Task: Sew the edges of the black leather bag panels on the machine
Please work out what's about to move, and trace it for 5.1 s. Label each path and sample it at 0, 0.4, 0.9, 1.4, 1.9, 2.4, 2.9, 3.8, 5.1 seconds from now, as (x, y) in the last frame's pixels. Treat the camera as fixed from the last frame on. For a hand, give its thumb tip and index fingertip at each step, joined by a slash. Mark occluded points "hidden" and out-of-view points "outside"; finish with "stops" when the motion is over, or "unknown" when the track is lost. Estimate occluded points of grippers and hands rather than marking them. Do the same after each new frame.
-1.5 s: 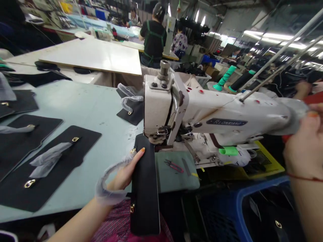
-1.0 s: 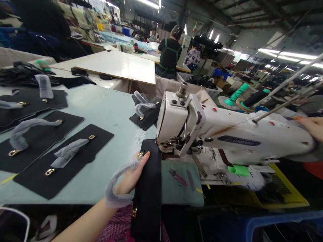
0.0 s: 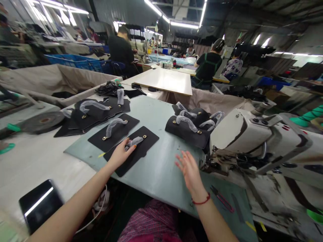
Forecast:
black leather panel with wrapped handle: (133, 149) (138, 171) (168, 194) (187, 224) (198, 235) outside outside outside outside
left hand: (134, 144)/(130, 140) (146, 166)/(142, 168) (163, 213)/(165, 214) (163, 223)/(162, 230) outside unknown
right hand: (185, 156)/(185, 153) (184, 187)/(181, 180) (192, 186)/(187, 185) (230, 221)/(197, 197) outside outside outside outside outside

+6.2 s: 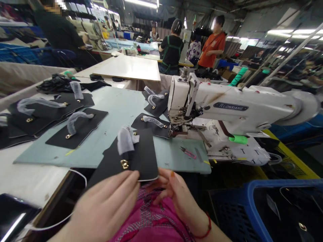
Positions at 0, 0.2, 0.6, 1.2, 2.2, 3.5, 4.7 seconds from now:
black leather panel with wrapped handle: (129, 160) (145, 165) (136, 161) (155, 129) (155, 134) (151, 127) (144, 142)
left hand: (132, 197)/(144, 190) (144, 203)/(148, 196) (144, 173)/(145, 173) (164, 125)/(163, 126) (164, 129)/(164, 130) (163, 126)/(161, 125) (171, 143)/(169, 141)
right hand: (166, 172)/(153, 171) (155, 180)/(152, 183) (151, 176)/(148, 184) (171, 132)/(166, 141) (170, 131)/(166, 141) (168, 129)/(162, 136) (177, 135)/(175, 141)

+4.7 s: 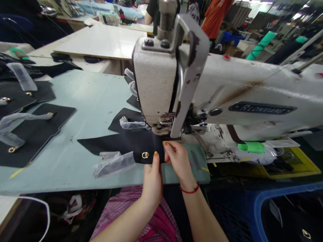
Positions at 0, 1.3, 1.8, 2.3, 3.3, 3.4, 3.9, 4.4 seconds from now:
black leather panel with wrapped handle: (129, 122) hidden (159, 34) hidden hidden hidden hidden hidden
black leather panel with wrapped handle: (126, 148) (124, 151) (124, 151) (123, 147) (113, 156) (114, 156) (114, 147) (113, 146)
pink thread snips: (190, 163) (143, 137) (177, 153) (184, 157) stops
right hand: (166, 143)/(164, 151) (149, 141)/(151, 144) (180, 157)/(179, 153) (158, 149)/(157, 157) (159, 148)/(162, 160) (159, 148)/(162, 160) (157, 150)/(157, 159) (157, 156)/(153, 165)

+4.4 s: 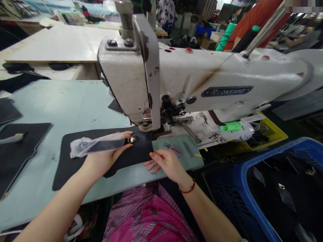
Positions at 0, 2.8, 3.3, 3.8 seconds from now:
black leather panel with wrapped handle: (103, 153) (104, 142) (114, 138) (114, 138)
right hand: (150, 153)/(149, 162) (148, 137)/(148, 151) (148, 134)/(146, 145) (148, 134)/(147, 145)

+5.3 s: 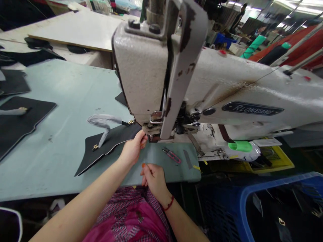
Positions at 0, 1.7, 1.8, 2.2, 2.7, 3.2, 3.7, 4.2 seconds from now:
black leather panel with wrapped handle: (108, 145) (111, 171) (115, 179) (145, 180) (141, 182) (140, 184) (140, 181) (139, 171)
right hand: (144, 164)/(140, 176) (141, 138)/(141, 150) (142, 139)/(144, 152) (146, 142)/(152, 153) (147, 168)/(146, 174) (147, 172)/(146, 180) (148, 168)/(151, 181) (147, 155)/(150, 166)

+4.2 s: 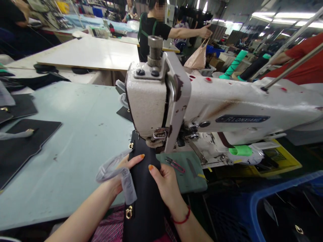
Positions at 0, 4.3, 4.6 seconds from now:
black leather panel with wrapped handle: (144, 185) (128, 149) (132, 156)
right hand: (151, 167)/(154, 179) (148, 154)/(142, 156) (149, 151)/(144, 160)

